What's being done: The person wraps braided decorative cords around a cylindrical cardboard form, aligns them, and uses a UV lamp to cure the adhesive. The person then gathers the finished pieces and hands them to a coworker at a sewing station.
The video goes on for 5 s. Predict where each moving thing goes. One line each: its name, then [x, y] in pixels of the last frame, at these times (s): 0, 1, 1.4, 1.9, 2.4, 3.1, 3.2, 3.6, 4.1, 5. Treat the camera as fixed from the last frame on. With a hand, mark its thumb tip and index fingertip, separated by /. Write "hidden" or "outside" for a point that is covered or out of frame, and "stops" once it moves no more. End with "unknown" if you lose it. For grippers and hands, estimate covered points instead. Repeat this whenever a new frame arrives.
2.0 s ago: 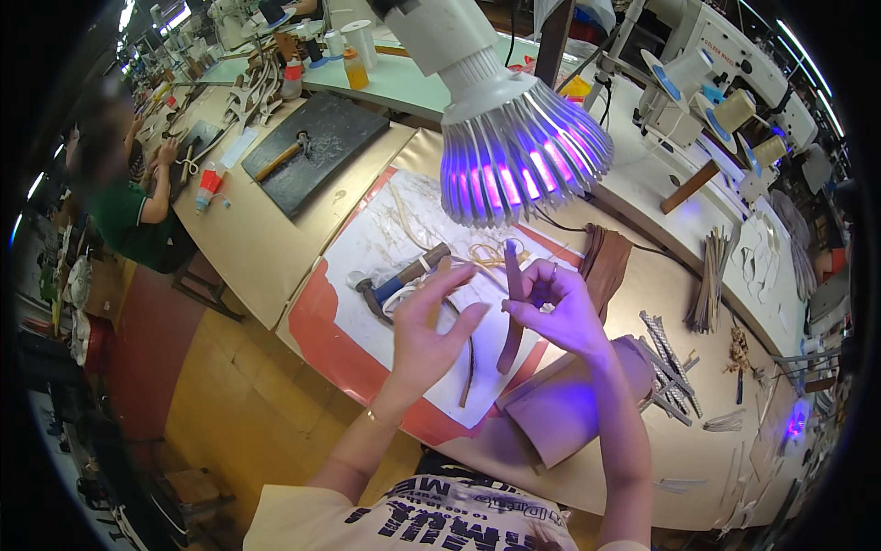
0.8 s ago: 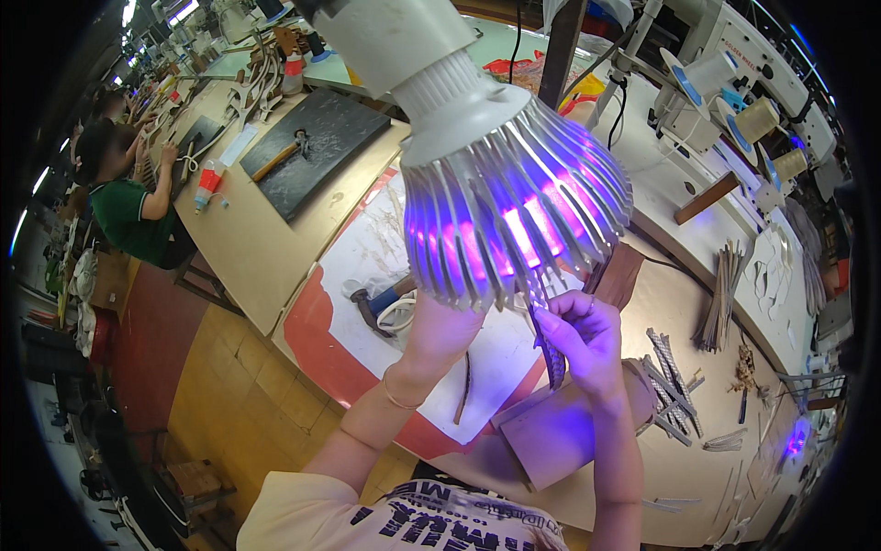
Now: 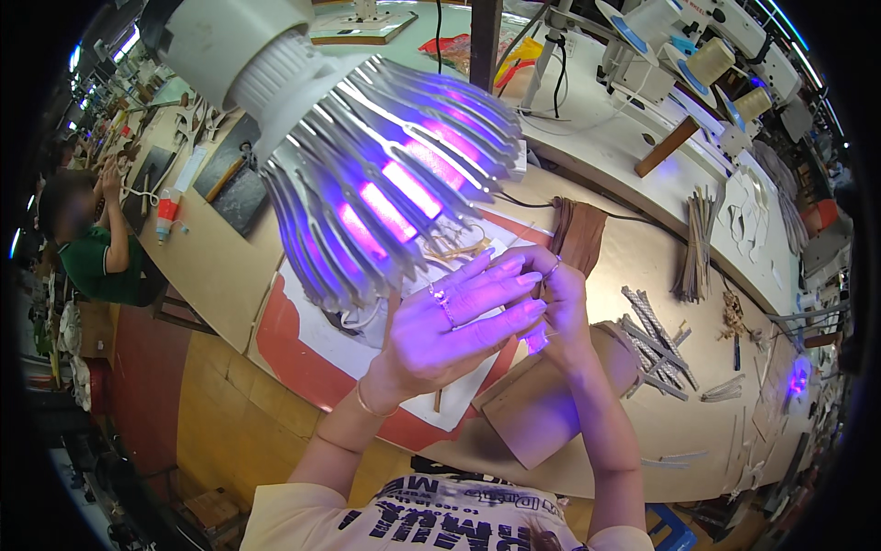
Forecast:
braided strap with tan backing: [534, 335] [478, 299] [454, 295] [444, 296] [453, 282] [384, 392] [378, 404] [385, 418] [412, 394] [438, 367]
braided strap with brown backing: [439, 397] [439, 397] [439, 397] [439, 397] [439, 397] [439, 397] [439, 397] [439, 397] [432, 338] [459, 377]
left hand: [508, 329]/[539, 303] [398, 225]/[404, 210] [348, 196]/[363, 182] [333, 209]/[347, 195] [408, 237]/[419, 219] [328, 343]/[339, 322] [323, 358]/[332, 339] [341, 364]/[355, 352] [403, 329]/[406, 329] [472, 336]/[469, 336]
right hand: [500, 282]/[500, 265] [478, 303]/[477, 311] [488, 293]/[466, 316] [494, 305]/[471, 313] [475, 316]/[475, 321] [420, 436]/[418, 430] [415, 452]/[412, 442] [463, 442]/[468, 425] [440, 332]/[445, 316] [485, 353]/[480, 345]

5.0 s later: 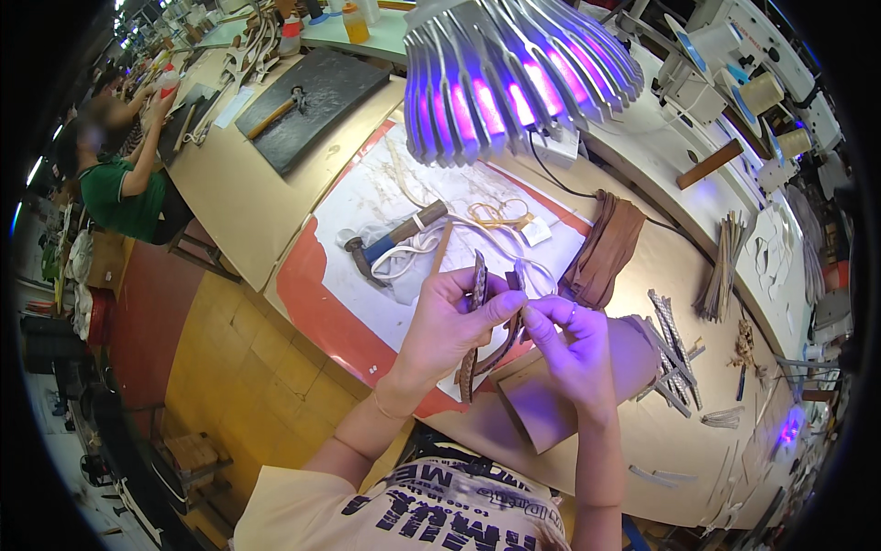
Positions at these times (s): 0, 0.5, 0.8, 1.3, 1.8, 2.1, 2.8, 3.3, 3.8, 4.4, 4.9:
braided strap with tan backing: [474, 324] [481, 307] [486, 308] [485, 316] [477, 303] [491, 299] [446, 268] [461, 288] [444, 254] [409, 287] [457, 306]
braided strap with brown backing: [515, 320] [544, 306] [540, 315] [539, 307] [536, 321] [534, 318] [493, 285] [505, 284] [495, 285] [437, 346] [463, 346]
thin silver braided strip: hidden hidden hidden hidden hidden hidden hidden hidden hidden [690, 358] [667, 351]
left hand: [515, 296]/[509, 297] [488, 256]/[515, 248] [488, 256]/[517, 247] [494, 254]/[521, 248] [493, 255]/[512, 249] [529, 278]/[534, 269] [469, 212]/[471, 206] [497, 244]/[497, 235] [497, 239]/[492, 236] [453, 289]/[456, 292] [474, 314]/[463, 315]
right hand: [522, 318]/[516, 311] [549, 291]/[548, 288] [543, 293]/[547, 278] [540, 296]/[547, 283] [537, 301]/[540, 286] [531, 308]/[531, 291] [514, 333]/[501, 313] [517, 338]/[506, 311] [511, 339]/[500, 310] [599, 345]/[597, 328] [672, 360]/[678, 353]

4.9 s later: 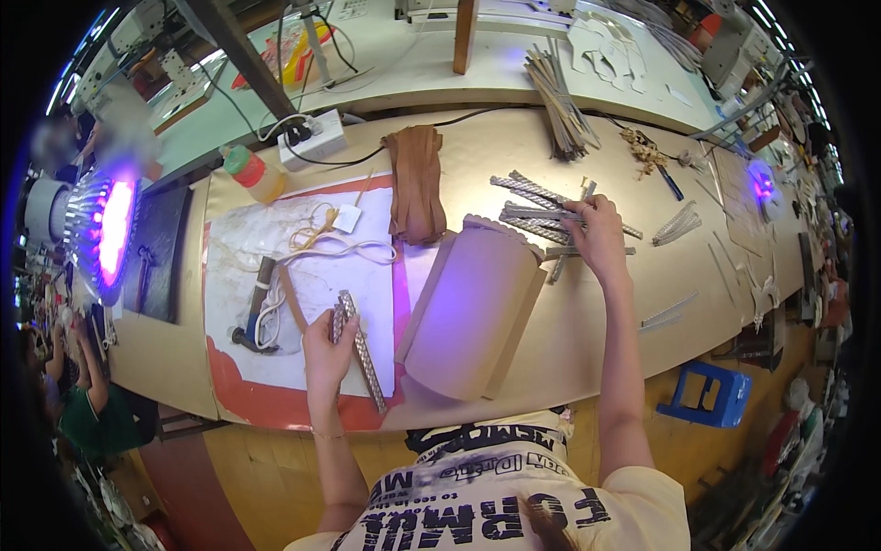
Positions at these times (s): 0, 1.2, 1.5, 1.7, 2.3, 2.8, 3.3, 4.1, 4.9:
braided strap with tan backing: [337, 324] [320, 356] [322, 367] [317, 372] [263, 341] [268, 320] [282, 320] [229, 346] [233, 332]
braided strap with brown backing: [363, 351] [347, 341] [355, 356] [352, 365] [270, 308] [296, 302] [313, 309] [240, 312] [237, 297]
braided strap with brown backing: [293, 300] [293, 300] [293, 300] [308, 311] [272, 317] [287, 297] [300, 299] [249, 302] [252, 293]
thin silver braided strip: [557, 215] [407, 167] [278, 249] [279, 257] [281, 239] [302, 204] [308, 222] [319, 259] hidden
left hand: [354, 319]/[350, 326] [333, 313]/[332, 317] [344, 332]/[337, 328] [339, 344]/[332, 341] [268, 305]/[276, 308] [280, 279]/[287, 282] [305, 287]/[305, 278] [284, 343]/[275, 310] [297, 354]/[290, 302]
right hand: [572, 219]/[573, 208] [421, 193]/[443, 186] [298, 284]/[325, 267] [295, 287]/[316, 274] [289, 309]/[301, 302] [293, 266]/[310, 269] [296, 267]/[314, 268] [342, 279]/[330, 241] [356, 354]/[331, 337]

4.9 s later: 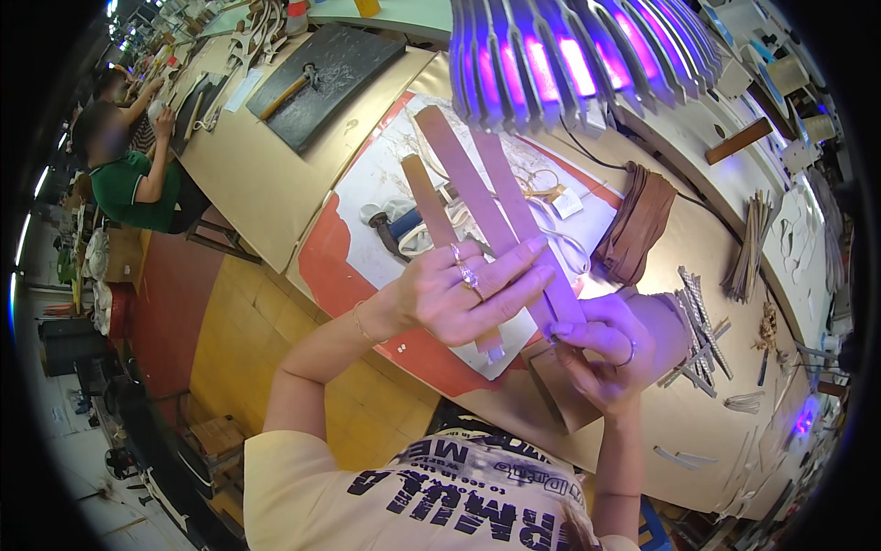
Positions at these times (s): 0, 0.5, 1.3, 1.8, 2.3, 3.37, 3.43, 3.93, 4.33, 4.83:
braided strap with tan backing: [445, 242] [438, 249] [444, 244] [423, 234] [389, 226] [470, 251] [466, 249] [443, 239] [479, 275] [477, 283]
braided strap with brown backing: [482, 214] [477, 229] [485, 230] [463, 215] [426, 201] [523, 247] [518, 244] [491, 245] [525, 257] [521, 261]
braided strap with brown backing: [527, 234] [523, 226] [551, 232] [554, 237] [577, 240] [559, 263] [558, 264] [558, 253] [588, 285] [590, 274]
left hand: [518, 323]/[537, 265] [504, 297]/[529, 284] [512, 299]/[529, 281] [499, 327]/[517, 256] [443, 181]/[450, 180] [551, 261]/[547, 262] [540, 258]/[539, 257] [502, 221]/[509, 204] [531, 231]/[543, 218] [549, 223]/[545, 213]
right hand: [548, 350]/[556, 328] [565, 339]/[573, 326] [584, 336]/[594, 332] [587, 341]/[601, 339] [638, 328]/[629, 318] [564, 232]/[549, 217] [562, 234]/[549, 217] [566, 218]/[556, 196] [578, 216]/[565, 180] [575, 172]/[563, 150]

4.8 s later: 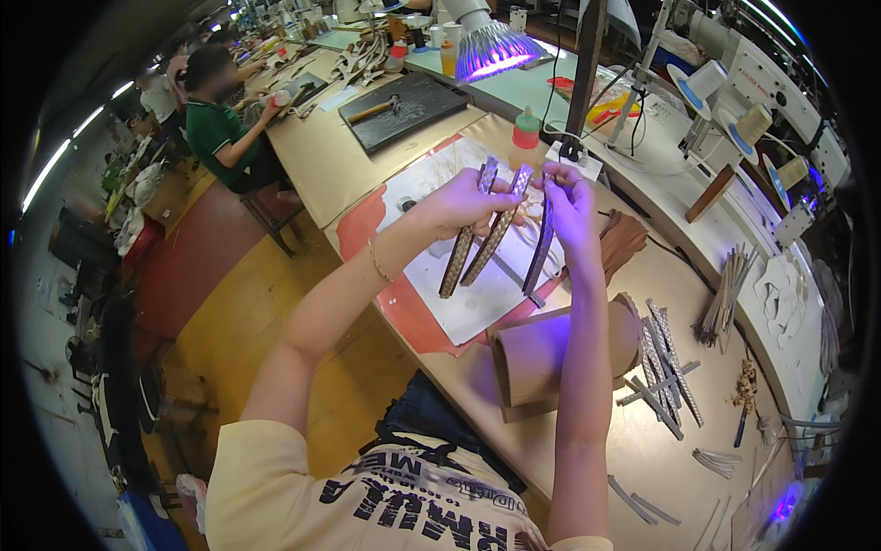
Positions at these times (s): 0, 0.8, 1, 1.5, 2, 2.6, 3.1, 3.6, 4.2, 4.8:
braided strap with tan backing: [464, 237] [443, 276] [440, 275] [448, 257] [448, 258] [446, 228] [458, 211] [478, 189] [493, 219] [396, 270]
braided strap with brown backing: [498, 229] [477, 263] [481, 261] [490, 257] [485, 256] [480, 218] [491, 207] [510, 188] [519, 200] [426, 270]
braided strap with brown backing: [544, 237] [530, 252] [530, 256] [540, 257] [531, 248] [512, 224] [526, 210] [536, 210] [530, 219] [445, 263]
left hand: [519, 199]/[521, 202] [469, 190]/[498, 218] [470, 190]/[504, 217] [491, 183]/[514, 204] [500, 217]/[516, 219] [489, 186]/[508, 189] [498, 182]/[513, 191] [515, 165]/[530, 171] [519, 171]/[538, 174] [425, 269]/[437, 280]
right hand: [547, 179]/[542, 166] [497, 186]/[492, 198] [501, 187]/[496, 200] [510, 181]/[504, 193] [506, 203]/[501, 208] [521, 197]/[538, 157] [537, 193]/[532, 183] [547, 186]/[543, 176] [525, 201]/[529, 195] [437, 257]/[450, 261]

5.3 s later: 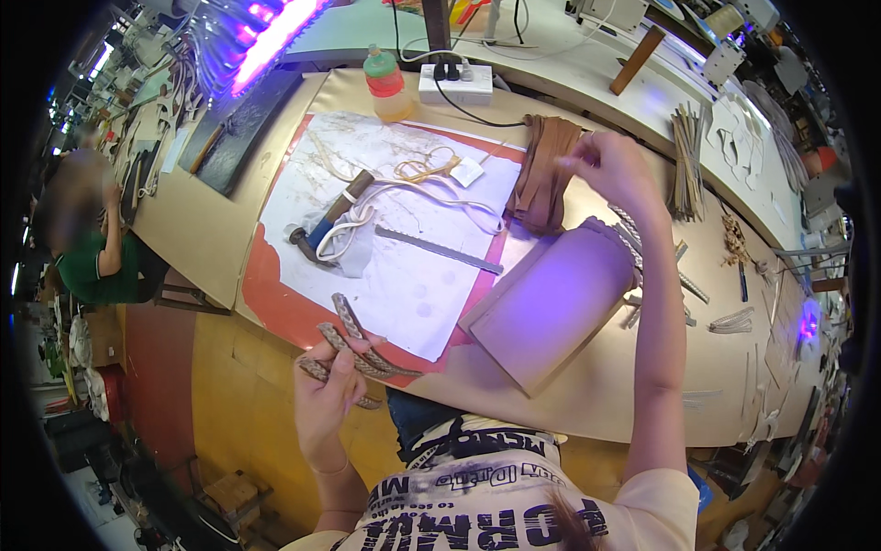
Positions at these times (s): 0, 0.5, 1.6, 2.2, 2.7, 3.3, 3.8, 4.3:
braided strap with tan backing: [318, 371] [359, 375] hidden [456, 272] [418, 268] [380, 427] [333, 416] [281, 426]
braided strap with brown backing: [344, 350] [389, 353] [493, 228] [482, 258] [458, 258] [402, 440] [369, 430] [313, 435]
braided strap with brown backing: [363, 342] [405, 343] [511, 236] [493, 260] [474, 257] [411, 437] [385, 431] [330, 436]
thin silver braided strip: [438, 249] [438, 249] [438, 249] [438, 249] [438, 249] [438, 249] [438, 249] [440, 286]
plain brown leather strip: hidden hidden hidden [534, 157] [644, 55] [404, 364] [358, 383] [295, 394]
left hand: [343, 347]/[362, 347] [393, 352]/[414, 348] [503, 241]/[501, 205] [523, 229]/[526, 202] [463, 228]/[472, 219] [369, 378]/[404, 367] [367, 391]/[365, 398] [304, 406]/[296, 398]
right hand: [567, 169]/[579, 162] [531, 192]/[532, 186] [541, 188]/[538, 163] [539, 142]/[537, 143] [682, 64]/[652, 61] [429, 416]/[431, 411] [426, 425]/[425, 413] [378, 293]/[377, 277]

